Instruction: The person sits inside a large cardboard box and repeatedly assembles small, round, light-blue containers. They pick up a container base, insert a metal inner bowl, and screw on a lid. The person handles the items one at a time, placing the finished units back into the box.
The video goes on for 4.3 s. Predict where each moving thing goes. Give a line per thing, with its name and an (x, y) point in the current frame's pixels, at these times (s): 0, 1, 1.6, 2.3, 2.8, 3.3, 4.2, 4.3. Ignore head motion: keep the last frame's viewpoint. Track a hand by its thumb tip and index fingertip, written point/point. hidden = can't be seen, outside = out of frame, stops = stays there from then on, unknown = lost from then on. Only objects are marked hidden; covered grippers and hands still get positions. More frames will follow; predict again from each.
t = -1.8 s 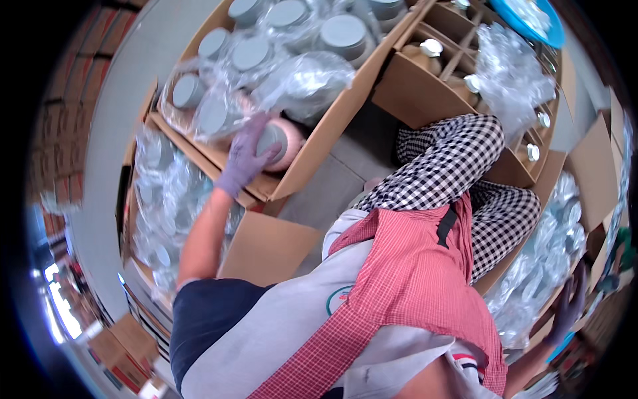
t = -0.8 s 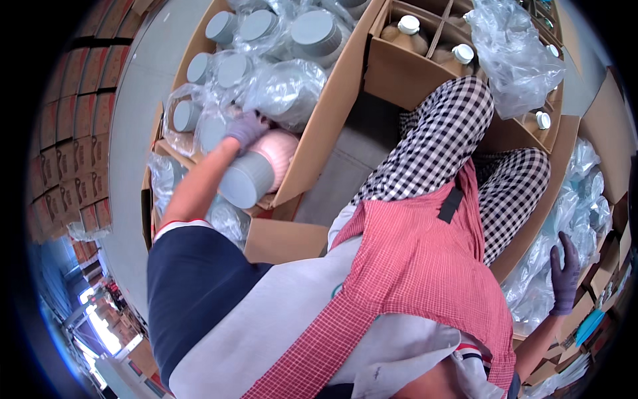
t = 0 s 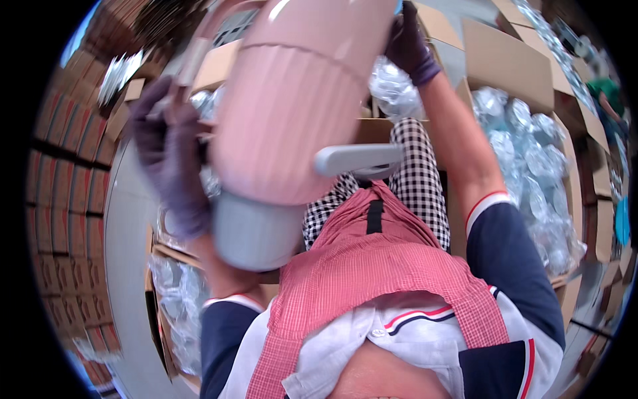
pink thermos jug: (291, 115) (396, 117) (444, 127) (436, 125) (436, 125) (436, 125) (375, 135) (373, 136)
clear plastic bag: (394, 90) (394, 90) (394, 90) (399, 62) (383, 52) (390, 92) (383, 107) (382, 107)
left hand: (187, 102)/(168, 82) (366, 41)/(381, 51) (499, 136)/(484, 120) (381, 21)/(395, 19) (335, 30)/(330, 31) (345, 99)/(348, 91) (331, 141)/(329, 120) (342, 143)/(331, 121)
right hand: (403, 7)/(372, 2) (434, 37)/(419, 53) (511, 117)/(483, 89) (416, 43)/(409, 47) (417, 40)/(427, 27) (464, 67)/(458, 67) (438, 145)/(433, 130) (433, 148)/(424, 137)

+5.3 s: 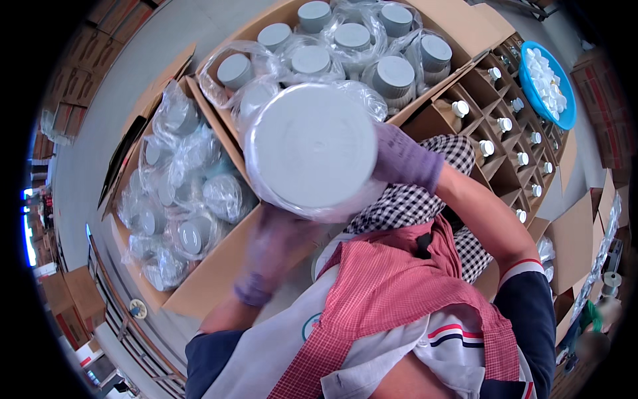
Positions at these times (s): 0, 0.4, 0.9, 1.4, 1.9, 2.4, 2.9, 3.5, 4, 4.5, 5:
pink thermos jug: (315, 155) (296, 153) (297, 147) stops
clear plastic bag: (319, 165) (297, 157) (300, 149) stops
grey thermos jug: (311, 62) (311, 62) (307, 88) (306, 81) (327, 35) (506, 186) (547, 255) (500, 207) (526, 216) (527, 218) (514, 225)
clear plastic bag: (311, 65) (311, 65) (306, 85) (304, 76) (312, 11) (505, 185) (590, 213) (458, 187) stops
round grey screw cap: hidden hidden hidden hidden hidden (584, 164) (598, 228) (553, 176) (568, 195) (566, 195) (534, 183)
silver flask liner: (480, 150) (480, 150) (480, 150) (480, 150) (480, 150) (480, 150) (480, 150) (480, 150) (480, 150) (480, 150) (520, 145)
left hand: (285, 217)/(290, 193) (305, 152)/(301, 127) (305, 83)/(309, 69) (334, 76)/(331, 74) outside (538, 233)/(594, 194) unknown
right hand: (348, 165)/(341, 99) (319, 151)/(310, 133) (349, 150)/(344, 115) (349, 141)/(346, 109) (373, 120)/(363, 111) (547, 221)/(548, 194) (625, 264)/(630, 238) (570, 186)/(560, 178) (585, 213)/(589, 197) (588, 214)/(586, 196) (558, 197)/(550, 193)

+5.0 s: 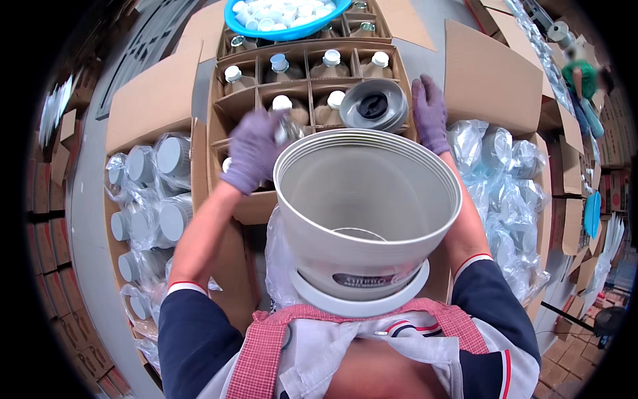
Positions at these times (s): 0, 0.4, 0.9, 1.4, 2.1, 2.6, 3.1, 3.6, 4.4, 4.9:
grey thermos jug: (364, 229) (364, 229) (343, 244) (347, 249) (336, 266) (366, 342) (376, 389) (386, 347) (328, 224) (331, 232)
clear plastic bag: (280, 257) (280, 257) (280, 257) (280, 257) (280, 257) (280, 257) (280, 257) (292, 233) (326, 175) (332, 206)
round grey screw cap: (374, 106) (377, 108) (381, 111) (343, 116) (327, 196) (429, 273) (438, 356) (472, 296) (335, 130) (338, 132)
silver flask liner: (286, 134) hidden (369, 192) (351, 199) hidden hidden hidden hidden hidden hidden
right hand: (414, 83)/(407, 85) (459, 60)/(380, 22) (371, 114)/(378, 89) (516, 61)/(433, 33) (406, 151)/(359, 165) (470, 238)/(433, 183) (507, 343)/(499, 334) (494, 281)/(513, 240) (393, 221)/(380, 199) (394, 246)/(368, 217)

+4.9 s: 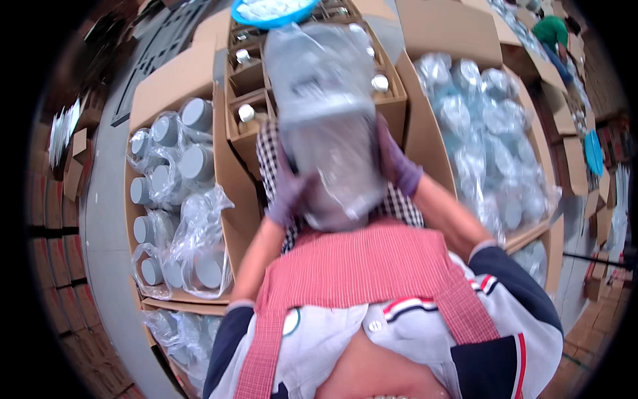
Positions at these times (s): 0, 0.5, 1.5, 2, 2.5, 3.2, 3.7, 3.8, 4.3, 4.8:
grey thermos jug: (327, 125) (440, 171) (451, 390) (456, 392) (512, 321) hidden hidden hidden hidden hidden
clear plastic bag: (327, 120) (465, 143) (464, 367) (467, 380) (507, 313) hidden hidden hidden hidden hidden
silver flask liner: (249, 119) (249, 119) (249, 119) (249, 119) (249, 119) (249, 119) (249, 119) (249, 119) (249, 119) (246, 66)
green thermos jug: hidden hidden (471, 301) (554, 310) (547, 181) (410, 150) (380, 90) (373, 91) (364, 80) (348, 87)
clear plastic bag: hidden hidden (494, 312) (557, 293) (521, 141) (391, 198) (366, 154) stops
round grey screw cap: hidden hidden hidden hidden hidden (437, 61) (382, 41) (373, 52) (355, 27) (348, 52)
left hand: (314, 166)/(285, 140) (374, 176)/(382, 162) (486, 306)/(486, 305) (585, 279)/(587, 266) (533, 76)/(521, 68) (359, 100)/(374, 101) (316, 14)/(356, 20) (336, 3)/(341, 13) (293, 15)/(314, 12) (244, 59)/(234, 37)
right hand: (379, 119)/(356, 115) (460, 218)/(478, 213) (460, 366)/(464, 374) (460, 365)/(465, 373) (492, 334)/(492, 335) (449, 55)/(451, 55) (429, 27)/(398, 44) (413, 25)/(379, 38) (394, 3)/(371, 5) (358, 34)/(361, 36)

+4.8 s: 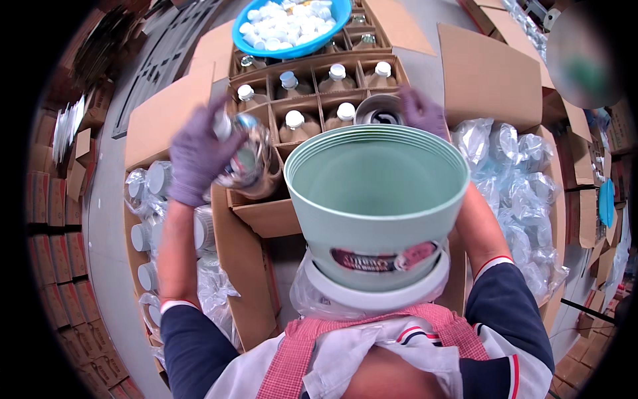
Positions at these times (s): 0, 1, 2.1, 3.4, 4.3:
silver flask liner: (244, 155) (402, 169) hidden hidden hidden
green thermos jug: (377, 219) (377, 219) (398, 236) (463, 373) (439, 224)
clear plastic bag: (364, 297) (364, 297) (364, 297) hidden (460, 206)
round grey screw cap: (381, 113) (376, 115) (425, 183) (481, 378) (524, 162)
left hand: (244, 129)/(230, 95) (352, 163)/(402, 136) (398, 233)/(420, 172) outside (375, 236)/(391, 200)
right hand: (398, 93)/(400, 90) (369, 136)/(365, 112) (501, 155)/(447, 163) (507, 347)/(503, 337) (539, 192)/(541, 173)

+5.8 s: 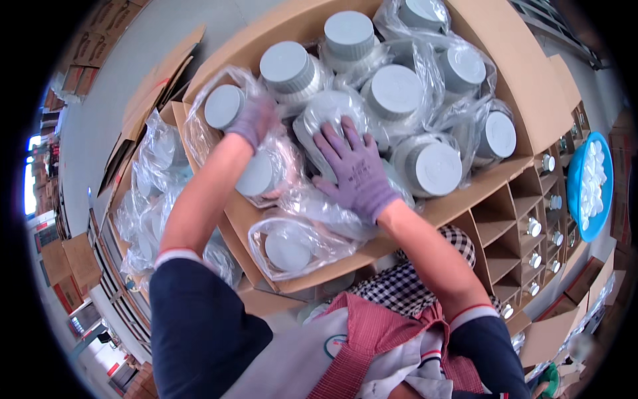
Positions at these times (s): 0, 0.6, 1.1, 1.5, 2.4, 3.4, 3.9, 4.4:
off-white thermos jug: (293, 73) (255, 63) (312, 18) (473, 345) (500, 346) (477, 322) (477, 322) (473, 313)
clear plastic bag: (301, 92) (288, 62) (493, 79) (487, 334) (510, 246) stops
round grey screw cap: hidden hidden hidden (548, 340) (540, 365) (554, 288) (541, 330) hidden
silver flask liner: (528, 228) (528, 228) (528, 228) (528, 228) (528, 228) (528, 228) (577, 356) (532, 337)
left hand: (286, 106)/(282, 105) (279, 111)/(256, 106) (312, 227)/(272, 153) (530, 351)/(555, 328) (555, 381)/(554, 360) (555, 239)/(557, 225) (555, 359)/(566, 375) (522, 354)/(538, 338)
right hand: (320, 181)/(321, 137) (328, 177)/(329, 137) (546, 201)/(513, 164) (567, 352)/(568, 334) (550, 366)/(540, 348) (560, 311)/(563, 292) (576, 330)/(584, 298) (542, 350)/(554, 318)

